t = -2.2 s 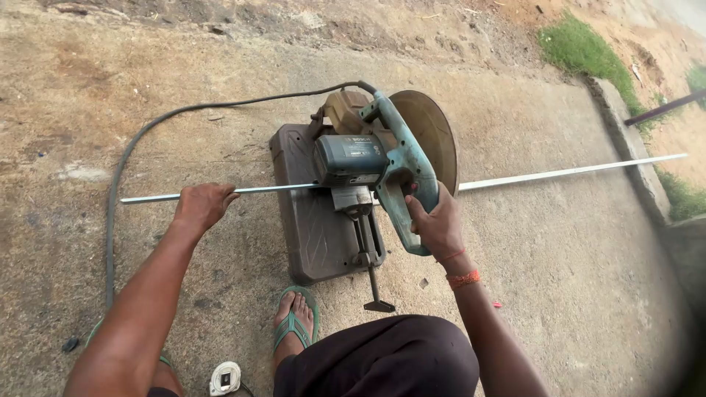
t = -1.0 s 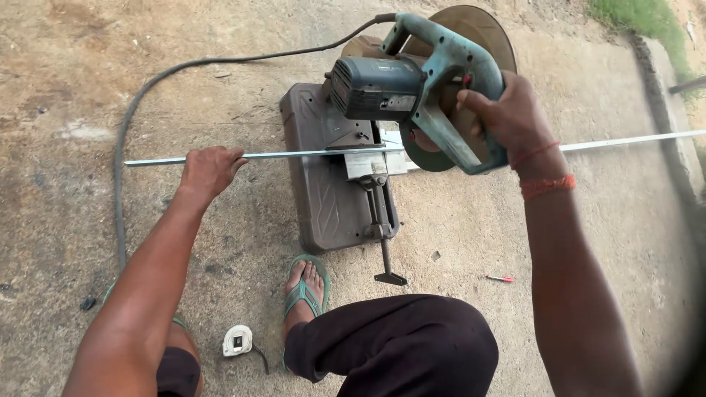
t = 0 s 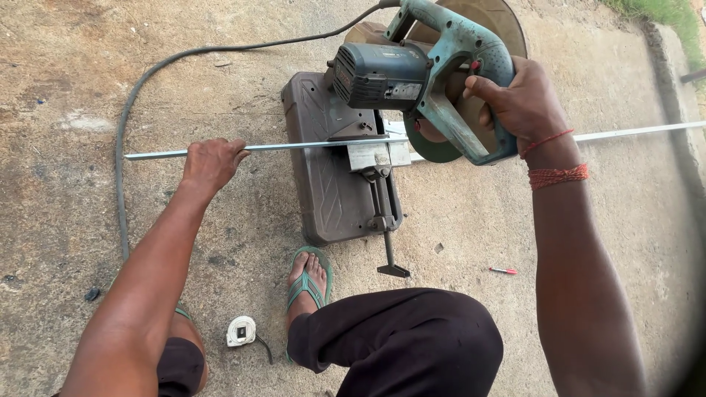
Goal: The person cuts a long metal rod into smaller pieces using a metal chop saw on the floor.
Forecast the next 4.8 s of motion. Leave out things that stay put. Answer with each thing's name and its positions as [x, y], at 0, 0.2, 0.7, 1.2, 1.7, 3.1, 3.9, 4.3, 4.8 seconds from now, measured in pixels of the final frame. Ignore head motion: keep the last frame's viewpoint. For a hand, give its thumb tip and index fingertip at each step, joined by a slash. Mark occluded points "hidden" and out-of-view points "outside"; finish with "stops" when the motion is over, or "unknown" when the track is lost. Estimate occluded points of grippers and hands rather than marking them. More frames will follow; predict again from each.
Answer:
teal metal chop saw: [422, 79] [421, 81] [422, 82] [421, 85] [408, 120] [398, 122] stops
right hand: [466, 79]/[470, 83] [465, 80]/[469, 84] [465, 85]/[470, 86] [461, 95]/[467, 95] [433, 164]/[444, 161] [428, 181]/[440, 166] [426, 182]/[437, 168] stops

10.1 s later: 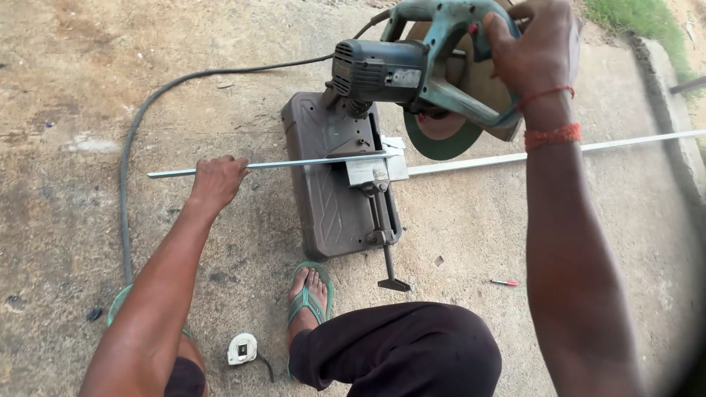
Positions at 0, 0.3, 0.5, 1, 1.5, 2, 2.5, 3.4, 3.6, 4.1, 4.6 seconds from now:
teal metal chop saw: [421, 73] [413, 66] [411, 66] [411, 66] [411, 65] [413, 64] [416, 68] [411, 92] [403, 116] [415, 80] [415, 94]
shorter metal rod: [274, 164] [281, 165] [280, 167] [280, 167] [281, 167] [285, 167] [284, 164] [283, 164] [286, 165] [292, 158] [293, 161]
left hand: [248, 169]/[241, 171] [259, 170]/[254, 168] [260, 172]/[256, 169] [256, 172]/[256, 168] [260, 174]/[258, 168] [264, 174]/[262, 167] [264, 172]/[262, 166] [263, 170]/[263, 165] [266, 170]/[266, 169] [269, 164]/[267, 164] [271, 167]/[267, 170]
right hand: [490, 20]/[501, 22] [483, 1]/outside outside outside/[482, 7] outside/[472, 6] outside [468, 11]/[483, 10] [458, 78]/[462, 98] [438, 140]/[443, 141] [468, 53]/[463, 55] [464, 94]/[460, 99]

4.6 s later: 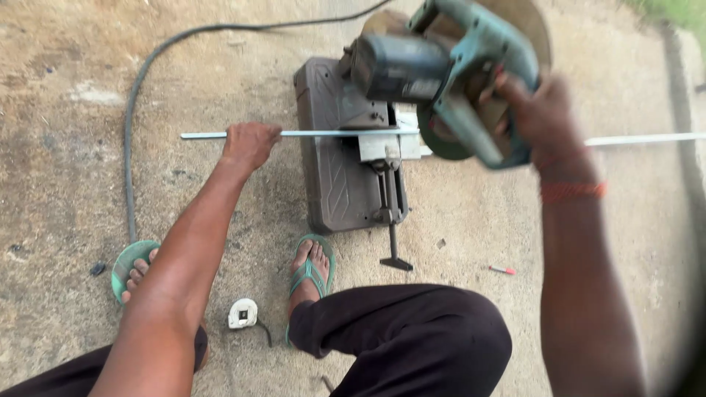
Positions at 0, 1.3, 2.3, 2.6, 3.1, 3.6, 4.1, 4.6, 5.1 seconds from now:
teal metal chop saw: [443, 73] [441, 79] [416, 112] [417, 112] [413, 111] [406, 110] [402, 111] stops
left hand: [279, 138]/[274, 140] [276, 142]/[277, 142] [279, 143]/[273, 147] [281, 139]/[277, 142] [280, 142]/[274, 143] [265, 135]/[277, 141] stops
right hand: [498, 78]/[491, 83] [498, 81]/[493, 88] [445, 158]/[454, 162] [443, 163]/[454, 160] [441, 171]/[449, 161] [438, 172]/[448, 158] [436, 174]/[444, 162] [429, 174]/[443, 160] [429, 175]/[441, 159]

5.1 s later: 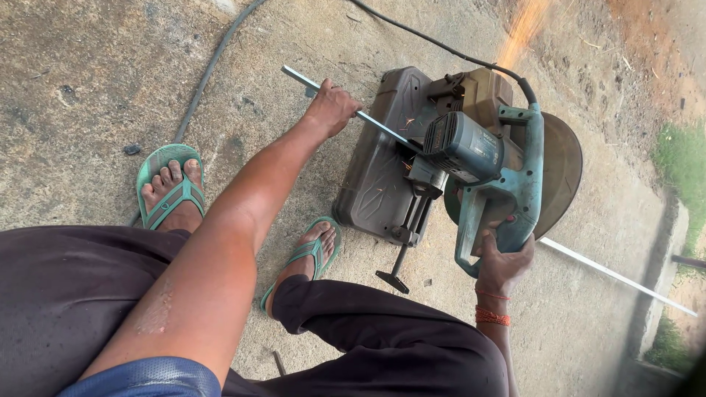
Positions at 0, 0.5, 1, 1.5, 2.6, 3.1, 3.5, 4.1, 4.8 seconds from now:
teal metal chop saw: [493, 158] [492, 157] [492, 157] [491, 153] [490, 155] [492, 159] [494, 163] [491, 164] [587, 148]
shorter metal rod: [365, 117] [364, 118] [363, 118] [365, 114] [365, 115] [364, 113] [365, 116] [362, 115] [380, 118]
right hand: [485, 230]/[505, 223] [485, 228]/[504, 220] [484, 227]/[504, 220] [484, 225]/[505, 216] [483, 227]/[504, 217] [482, 227]/[499, 222] [481, 229]/[497, 224] [480, 234]/[496, 227] [652, 172]/[647, 179]

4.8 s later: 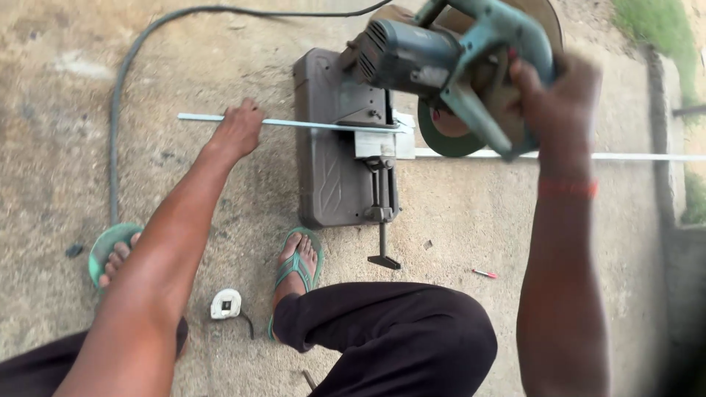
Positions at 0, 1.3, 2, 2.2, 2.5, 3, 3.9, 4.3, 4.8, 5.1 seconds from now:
teal metal chop saw: [452, 68] [434, 39] [443, 33] [447, 32] [434, 69] [402, 103] [396, 99] [392, 99] stops
left hand: [251, 127]/[264, 117] [269, 121]/[269, 123] [269, 118]/[273, 120] [268, 119]/[271, 121] [265, 121]/[270, 123] [266, 128]/[275, 131] [279, 124]/[272, 120] [265, 124]/[274, 119] stops
right hand: [513, 64]/[516, 71] [524, 7]/[518, 28] outside/[526, 11] outside/[510, 10] [479, 89]/[473, 86] [428, 156]/[433, 158] [426, 167]/[433, 158] [422, 168]/[432, 154] stops

